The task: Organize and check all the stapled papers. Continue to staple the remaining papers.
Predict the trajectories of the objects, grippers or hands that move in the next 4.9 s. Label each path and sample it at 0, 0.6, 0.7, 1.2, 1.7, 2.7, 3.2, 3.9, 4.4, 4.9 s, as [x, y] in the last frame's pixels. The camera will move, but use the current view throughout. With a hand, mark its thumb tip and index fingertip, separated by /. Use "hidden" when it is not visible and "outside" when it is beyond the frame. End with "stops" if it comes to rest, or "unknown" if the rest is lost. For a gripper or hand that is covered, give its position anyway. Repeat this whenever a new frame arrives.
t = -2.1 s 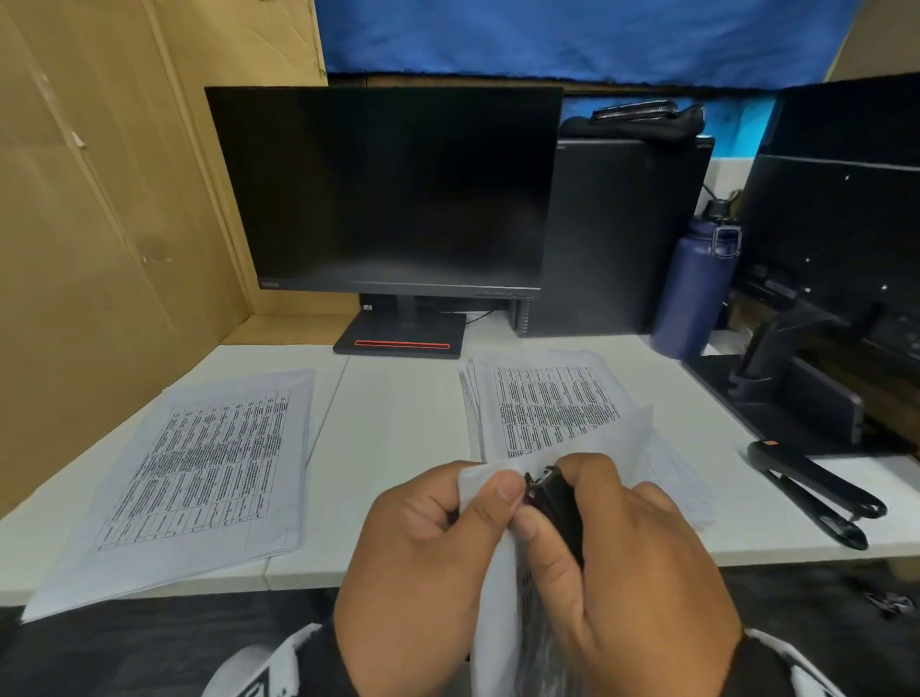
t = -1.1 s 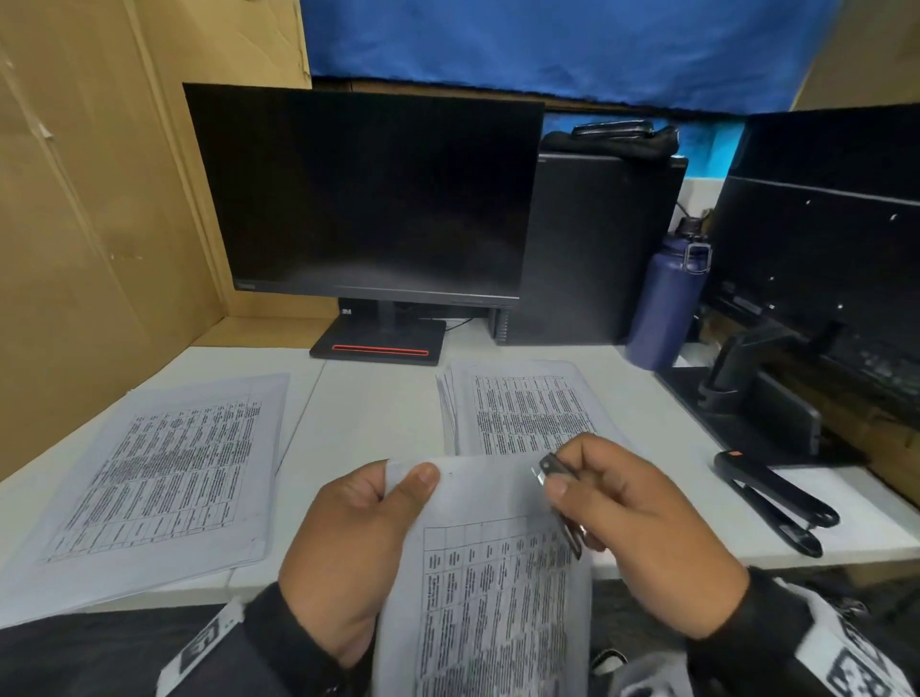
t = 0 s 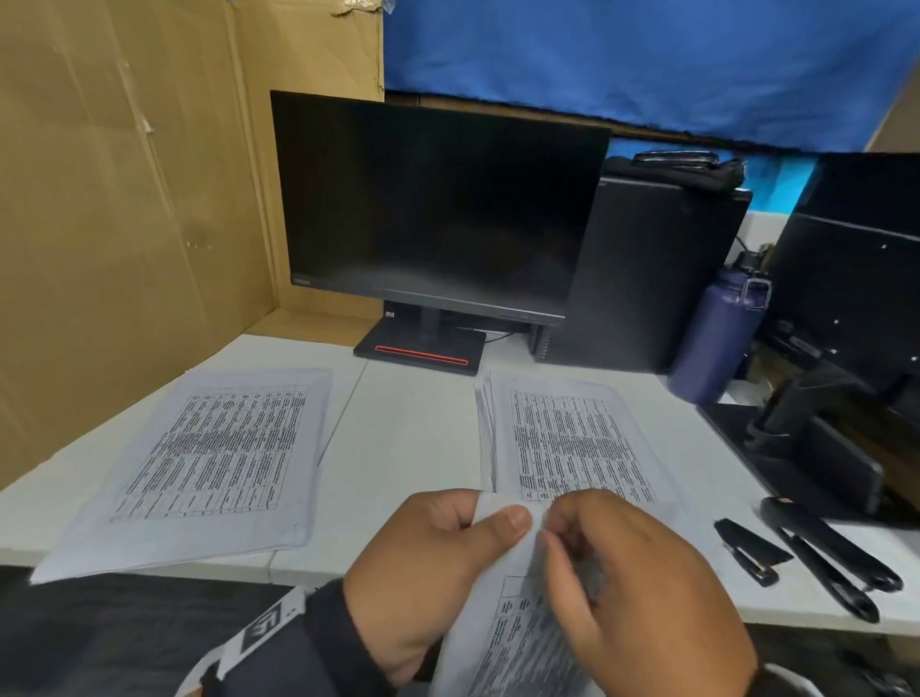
printed paper packet with torn edge: [510, 632] [526, 649] [515, 643] [509, 635] [523, 655] [479, 596] [454, 540] [418, 456] [473, 520] [546, 506]
left hand: [532, 521]/[541, 533] [545, 529]/[552, 564] [542, 517]/[547, 543] [523, 499]/[539, 516] [560, 527]/[544, 579] [449, 415]/[455, 441] unknown
right hand: [543, 550]/[551, 548] [555, 534]/[562, 565] [552, 528]/[564, 554] [549, 532]/[554, 543] [547, 550]/[561, 572] [539, 555]/[564, 571] outside outside [659, 518]/[623, 472] [642, 468]/[623, 441]

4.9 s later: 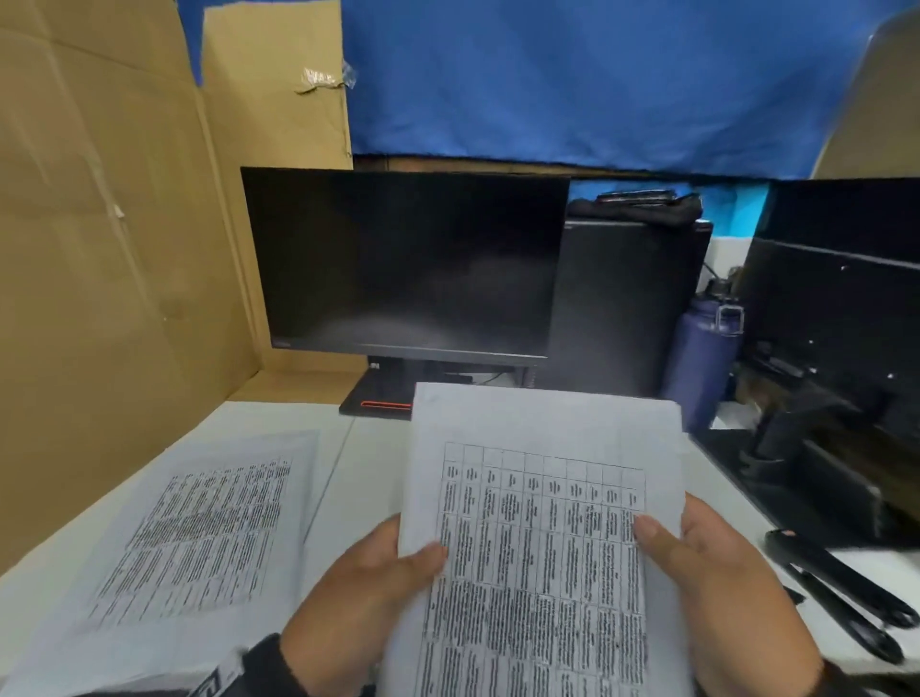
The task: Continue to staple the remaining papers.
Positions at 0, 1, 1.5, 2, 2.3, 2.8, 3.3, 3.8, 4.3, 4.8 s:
printed paper packet with torn edge: [539, 575] [533, 555] [539, 409] [471, 431] [485, 447] [484, 450] [478, 448] [482, 451] [473, 450] [496, 444]
left hand: [462, 555]/[461, 526] [424, 500]/[435, 529] [388, 428]/[414, 409] [392, 486]/[381, 443] [382, 477]/[401, 445] [404, 498]/[409, 474] [402, 510]/[404, 489] [418, 550]/[422, 510] [404, 522]/[411, 500] [428, 493]/[433, 484]
right hand: [635, 521]/[612, 494] [621, 527]/[624, 517] [626, 417]/[647, 350] [577, 488]/[572, 439] [567, 494]/[568, 455] [566, 485]/[556, 452] [549, 492]/[563, 471] [554, 499]/[550, 471] [541, 507]/[536, 483] [601, 338]/[584, 313]

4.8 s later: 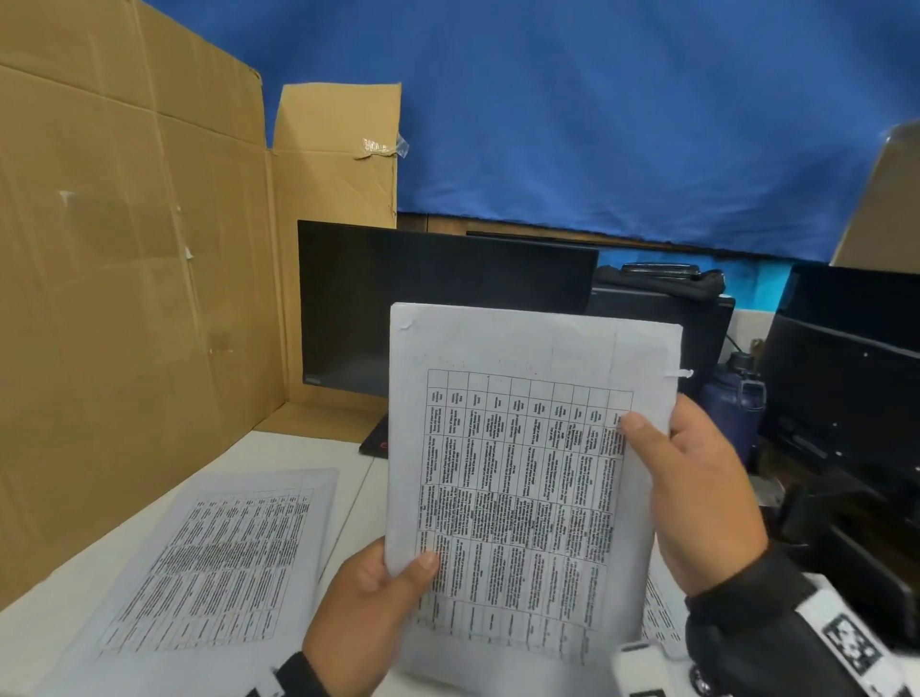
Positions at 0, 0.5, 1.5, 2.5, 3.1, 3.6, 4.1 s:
printed paper packet with torn edge: [520, 506] [516, 500] [474, 525] [570, 694] outside outside [574, 649]
black stapler: [828, 653] [828, 653] [828, 653] [794, 568] [794, 632] [808, 642] [858, 600]
left hand: [451, 549]/[455, 539] [393, 471]/[414, 441] [391, 465]/[407, 457] [492, 624]/[458, 673] [555, 664]/[551, 681] outside [522, 620]/[528, 624]
right hand: [628, 413]/[612, 388] [630, 421]/[615, 391] [703, 470]/[688, 483] [842, 496]/[735, 503] [872, 540]/[798, 547] [893, 527]/[794, 587] [888, 526]/[837, 528]

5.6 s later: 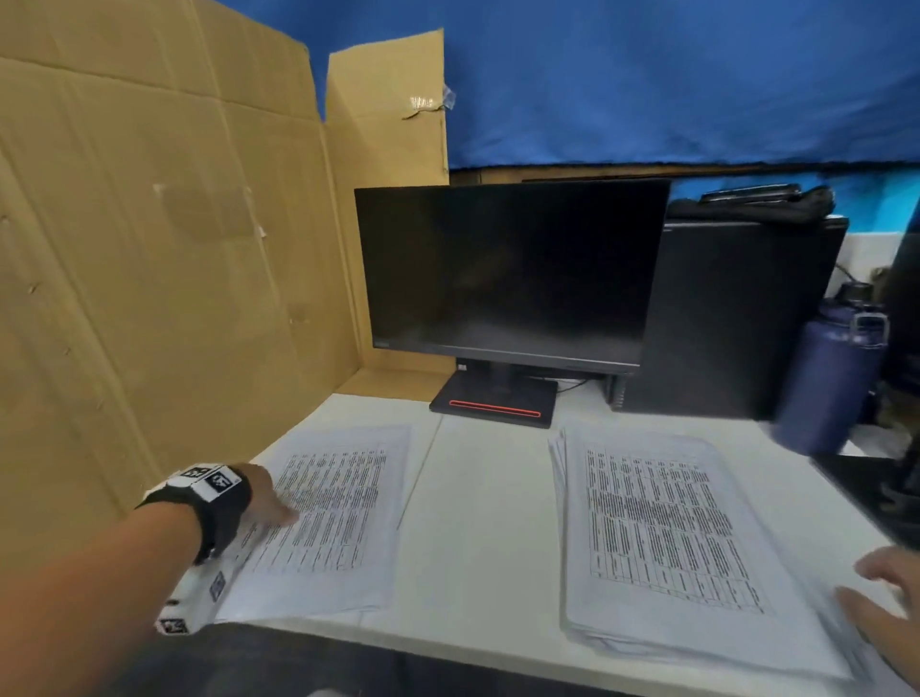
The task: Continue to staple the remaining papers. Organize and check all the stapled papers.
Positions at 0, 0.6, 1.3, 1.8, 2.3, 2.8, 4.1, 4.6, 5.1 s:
printed paper packet: [319, 510] [382, 439] [587, 557] [553, 588] [569, 610] [565, 621] [578, 655] [574, 654] [556, 658]
small black staple remover: [896, 644] [896, 644] [896, 644] [896, 644] [896, 644] [896, 644] [800, 519] [597, 559] [595, 568]
left hand: [302, 498]/[255, 493] [329, 436]/[334, 406] [479, 506]/[498, 476] [458, 486]/[483, 470] [467, 481]/[495, 474] [464, 478]/[495, 471] [522, 515]/[548, 528] [554, 520]/[585, 526] [562, 521]/[586, 530]
right hand: [801, 552]/[833, 514] [709, 597]/[701, 532] [692, 559]/[675, 533] [660, 561]/[653, 540] [676, 583]/[651, 562] [673, 589]/[648, 561] [761, 527]/[774, 506] [573, 589]/[601, 578] [570, 579]/[600, 578]

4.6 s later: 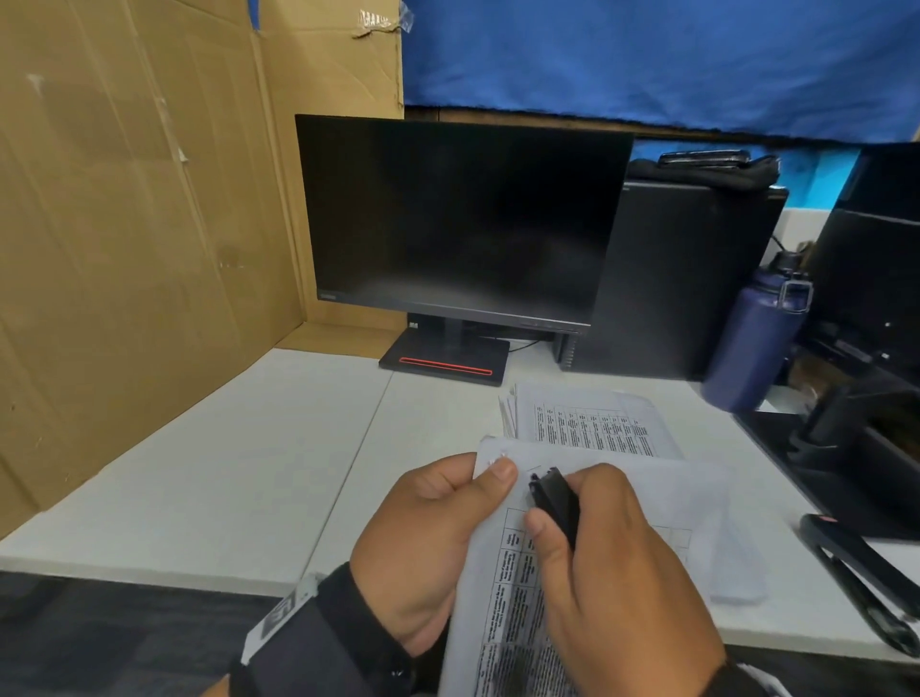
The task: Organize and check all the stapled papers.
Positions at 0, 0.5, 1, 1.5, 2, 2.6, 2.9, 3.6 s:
printed paper packet: [532, 596] [518, 601] [533, 595] [536, 598] [551, 621] [532, 622] [535, 615] [511, 608]
small black staple remover: [555, 503] [550, 513] [554, 508] [562, 504] [548, 518] [576, 516] [622, 485] [677, 505]
left hand: [508, 469]/[538, 475] [518, 469]/[539, 478] [533, 482]/[544, 520] [535, 475]/[536, 513] [510, 477]/[532, 501] [474, 495]/[495, 501] [455, 494]/[472, 500] [473, 484]/[498, 477]
right hand: [528, 534]/[554, 522] [524, 525]/[552, 523] [529, 523]/[560, 529] [533, 512]/[550, 495] [555, 493]/[543, 541] [585, 506]/[571, 508] [638, 480]/[625, 484] [532, 505]/[515, 484]

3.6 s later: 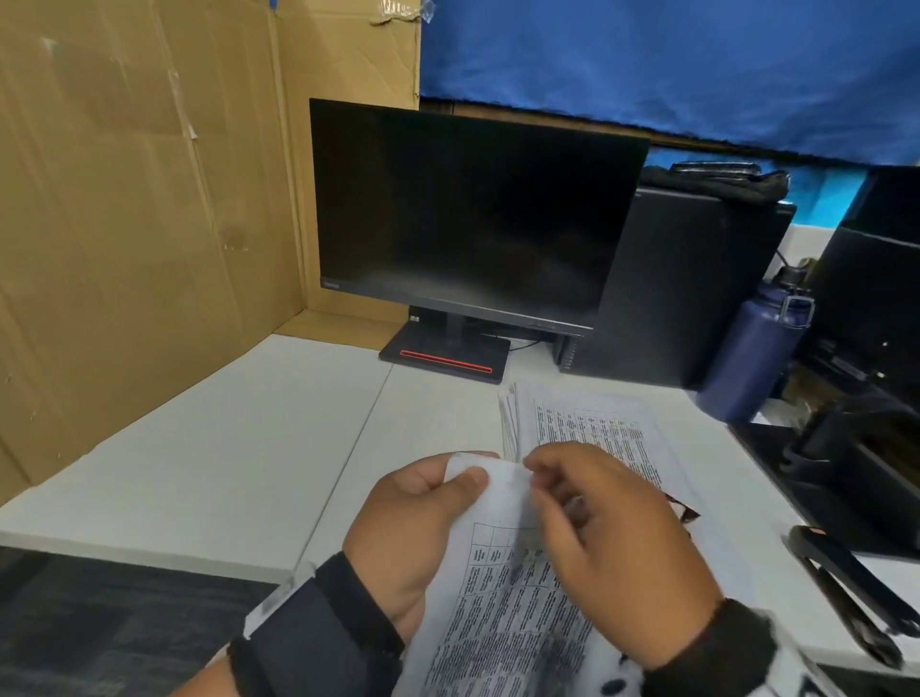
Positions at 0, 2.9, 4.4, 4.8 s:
printed paper packet: [510, 604] hidden [420, 363] [420, 369]

